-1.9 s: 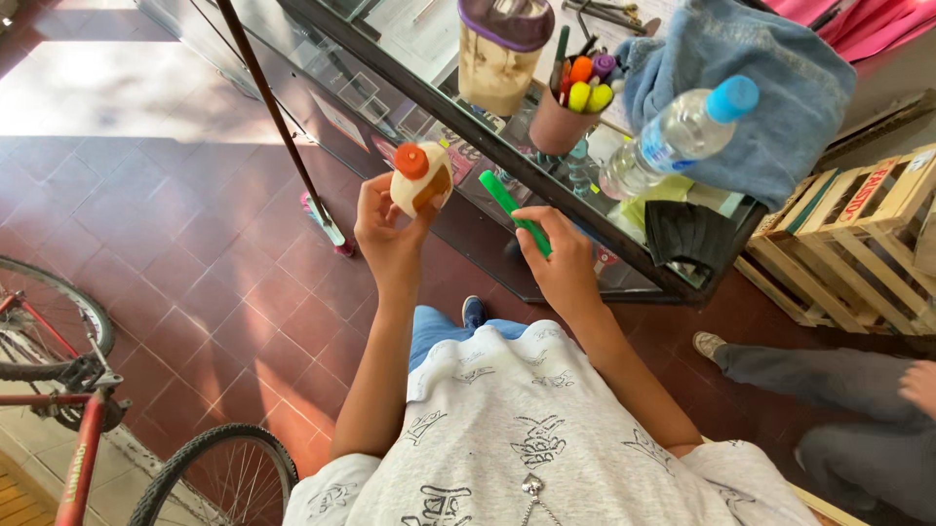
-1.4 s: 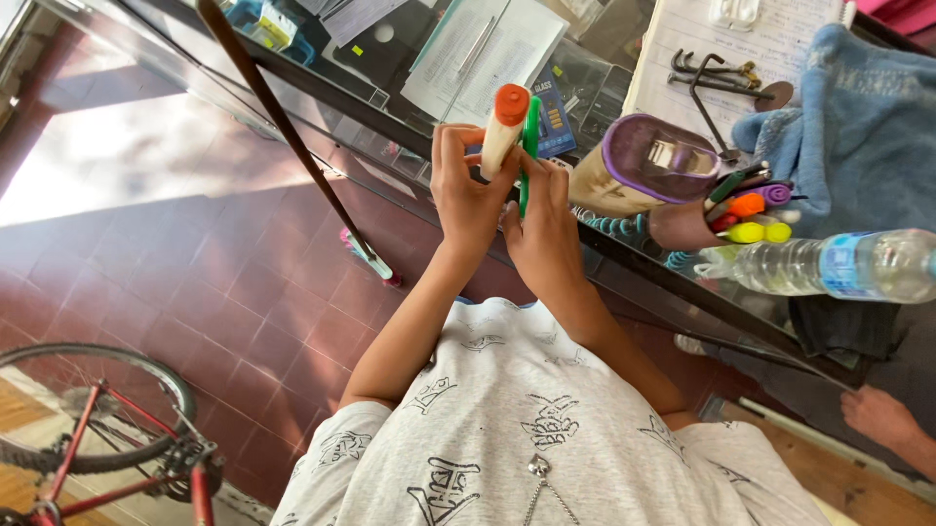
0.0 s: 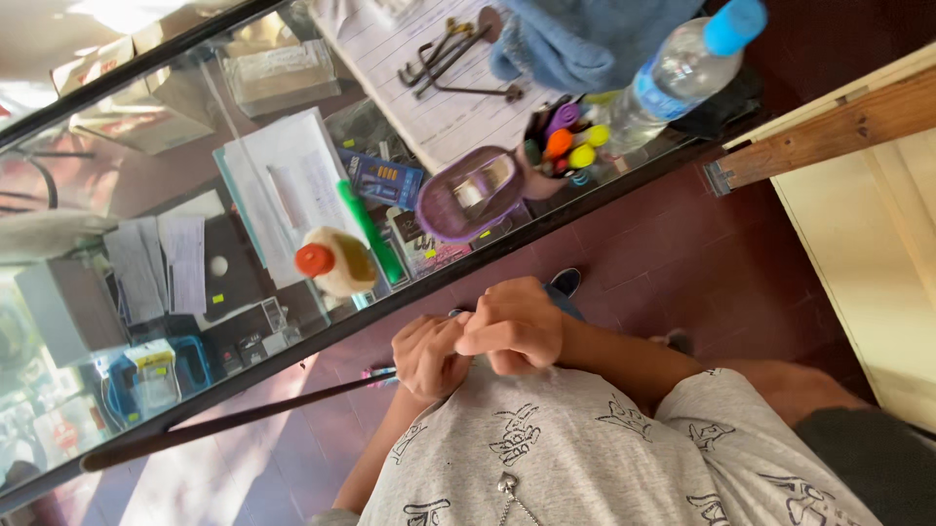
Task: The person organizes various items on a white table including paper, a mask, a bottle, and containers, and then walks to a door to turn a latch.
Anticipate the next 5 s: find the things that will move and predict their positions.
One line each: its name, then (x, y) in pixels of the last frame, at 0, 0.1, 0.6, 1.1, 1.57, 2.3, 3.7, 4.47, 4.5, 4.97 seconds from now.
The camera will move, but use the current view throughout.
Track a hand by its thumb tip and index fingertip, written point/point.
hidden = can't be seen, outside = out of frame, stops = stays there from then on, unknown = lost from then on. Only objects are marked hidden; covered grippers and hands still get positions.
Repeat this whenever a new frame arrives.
left hand: (474, 333)/(461, 318) (510, 313)/(509, 306) (804, 226)/(792, 230) outside outside outside outside outside outside outside
right hand: (477, 333)/(458, 347) (540, 305)/(517, 328) (904, 229)/(835, 244) outside outside outside outside unknown

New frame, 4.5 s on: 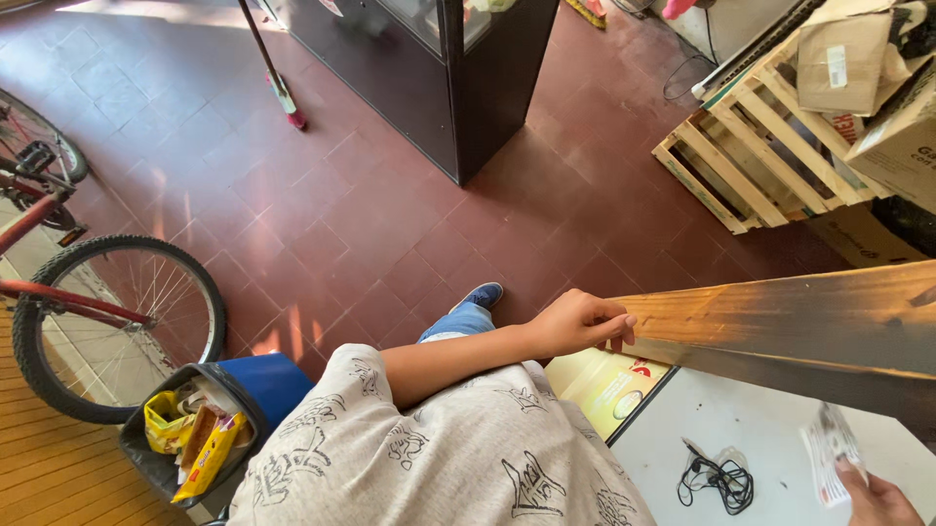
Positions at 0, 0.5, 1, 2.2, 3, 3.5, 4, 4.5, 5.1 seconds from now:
printed paper flyer: (832, 454) hidden hidden (685, 371) (630, 256) (577, 132) (701, 17) outside outside
tangled black earphones: (717, 478) (717, 478) hidden (743, 473) (656, 360) (607, 164) (715, 85) outside outside
left hand: (634, 323)/(626, 346) (644, 340)/(643, 361) (664, 420)/(670, 371) (639, 365)/(631, 351) (597, 262)/(584, 252) (544, 161)/(548, 146) (601, 61)/(606, 48) outside outside

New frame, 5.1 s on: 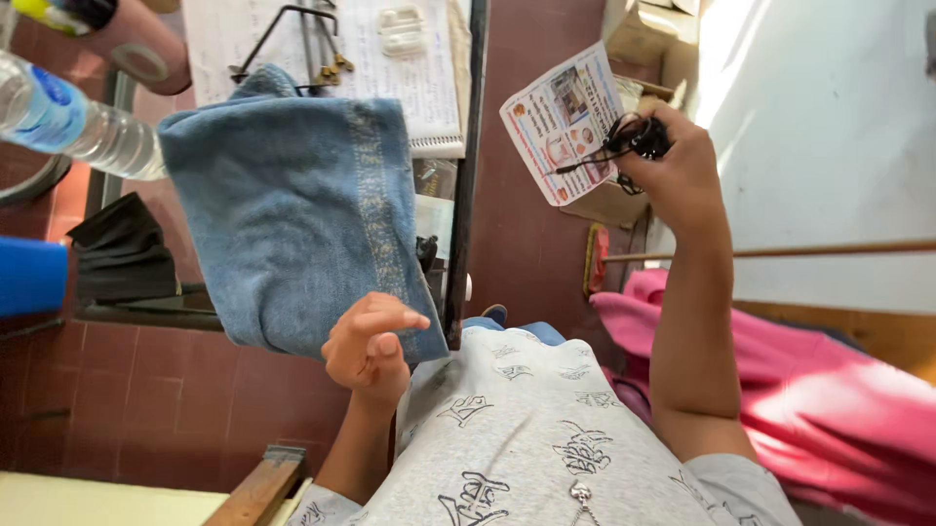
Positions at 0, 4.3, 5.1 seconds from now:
left hand: (396, 353)/(423, 326) outside outside
right hand: (611, 154)/(621, 133) outside outside

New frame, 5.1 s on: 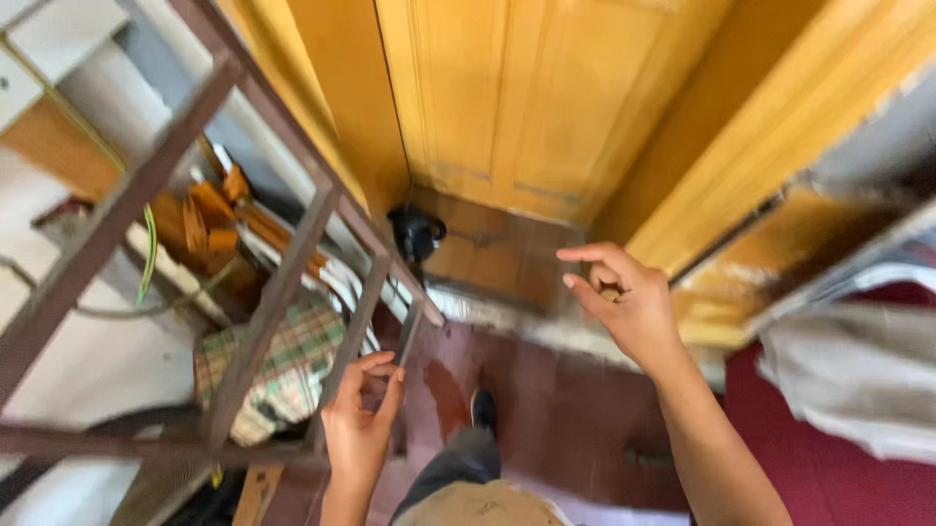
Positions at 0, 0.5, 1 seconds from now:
left hand: (395, 374)/(388, 360) (461, 155)/(458, 149) outside
right hand: (567, 280)/(562, 257) (551, 90)/(533, 73) outside

